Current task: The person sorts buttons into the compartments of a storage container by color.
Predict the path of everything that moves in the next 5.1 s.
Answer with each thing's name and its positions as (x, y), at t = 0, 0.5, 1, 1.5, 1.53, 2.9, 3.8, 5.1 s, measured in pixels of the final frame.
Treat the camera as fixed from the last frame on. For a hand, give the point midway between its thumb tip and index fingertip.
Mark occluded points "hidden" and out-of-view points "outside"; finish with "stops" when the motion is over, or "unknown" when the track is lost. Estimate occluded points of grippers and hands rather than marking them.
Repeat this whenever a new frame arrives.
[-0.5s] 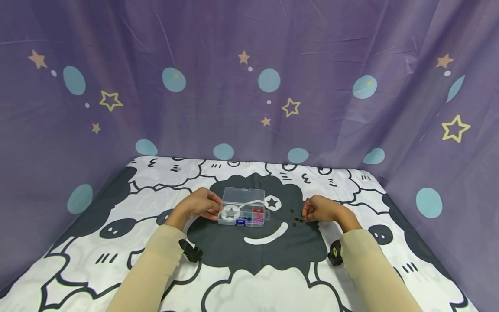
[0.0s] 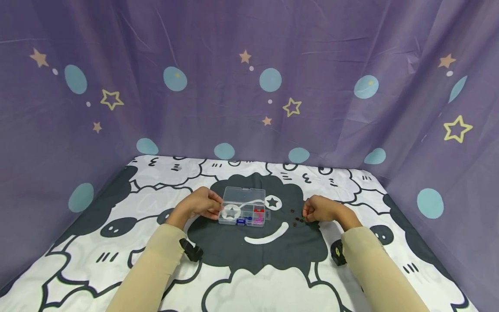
small green button: (305, 218) (305, 216) (302, 210) (297, 203) (296, 203) (260, 202) (249, 208) (249, 209)
right hand: (301, 220) (300, 217) (298, 212) (292, 205) (291, 205) (261, 203) (245, 205) (280, 204)

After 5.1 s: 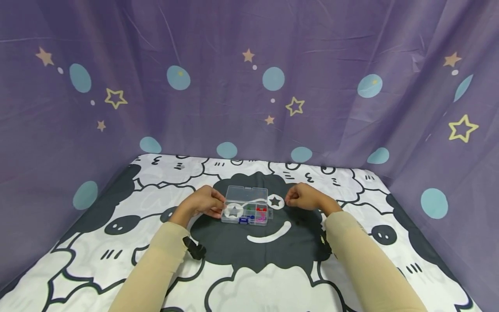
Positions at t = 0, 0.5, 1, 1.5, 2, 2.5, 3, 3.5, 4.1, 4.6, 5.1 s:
small black button: hidden (296, 210) (297, 210) (297, 207) (289, 205) (276, 207) (268, 206) (260, 206) (250, 205) (242, 205) (241, 206)
right hand: (282, 203) (291, 209) (293, 210) (292, 207) (283, 206) (273, 207) (264, 206) (256, 206) (245, 205) (239, 206) (237, 208)

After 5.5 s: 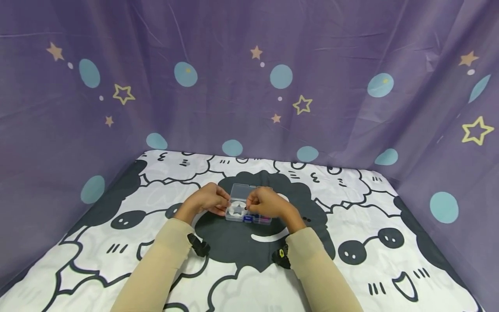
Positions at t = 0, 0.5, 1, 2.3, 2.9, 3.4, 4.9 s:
right hand: (242, 209) (243, 208) (247, 205) (267, 201) (278, 198) (290, 199) (306, 219)

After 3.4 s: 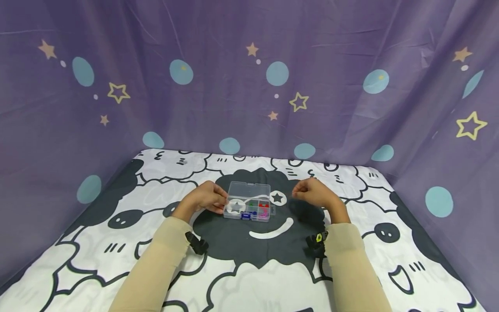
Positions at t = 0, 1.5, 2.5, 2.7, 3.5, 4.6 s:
small black button: (306, 216) (306, 216) (305, 216) (305, 216) (302, 209) (271, 200)
right hand: (288, 196) (304, 216) (300, 218) (301, 218) (299, 210) (267, 200)

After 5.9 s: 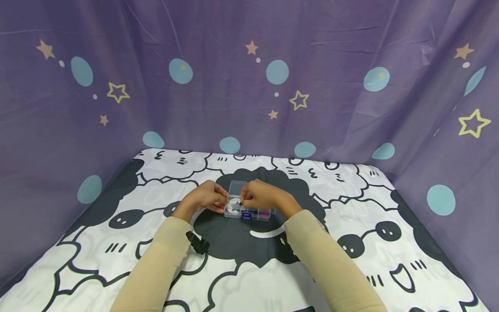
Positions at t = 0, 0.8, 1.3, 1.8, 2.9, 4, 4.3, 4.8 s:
right hand: (239, 204) (243, 205) (255, 204) (272, 204) (300, 213) (303, 210) (302, 209) (300, 206)

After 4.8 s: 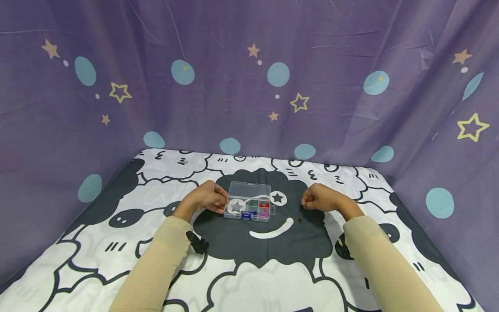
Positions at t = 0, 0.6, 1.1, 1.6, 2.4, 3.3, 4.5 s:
small black button: (302, 206) (295, 201) (290, 197) (278, 198) (259, 203) (244, 205) (238, 212)
right hand: (299, 207) (292, 201) (285, 198) (273, 198) (256, 203) (241, 206) (264, 205)

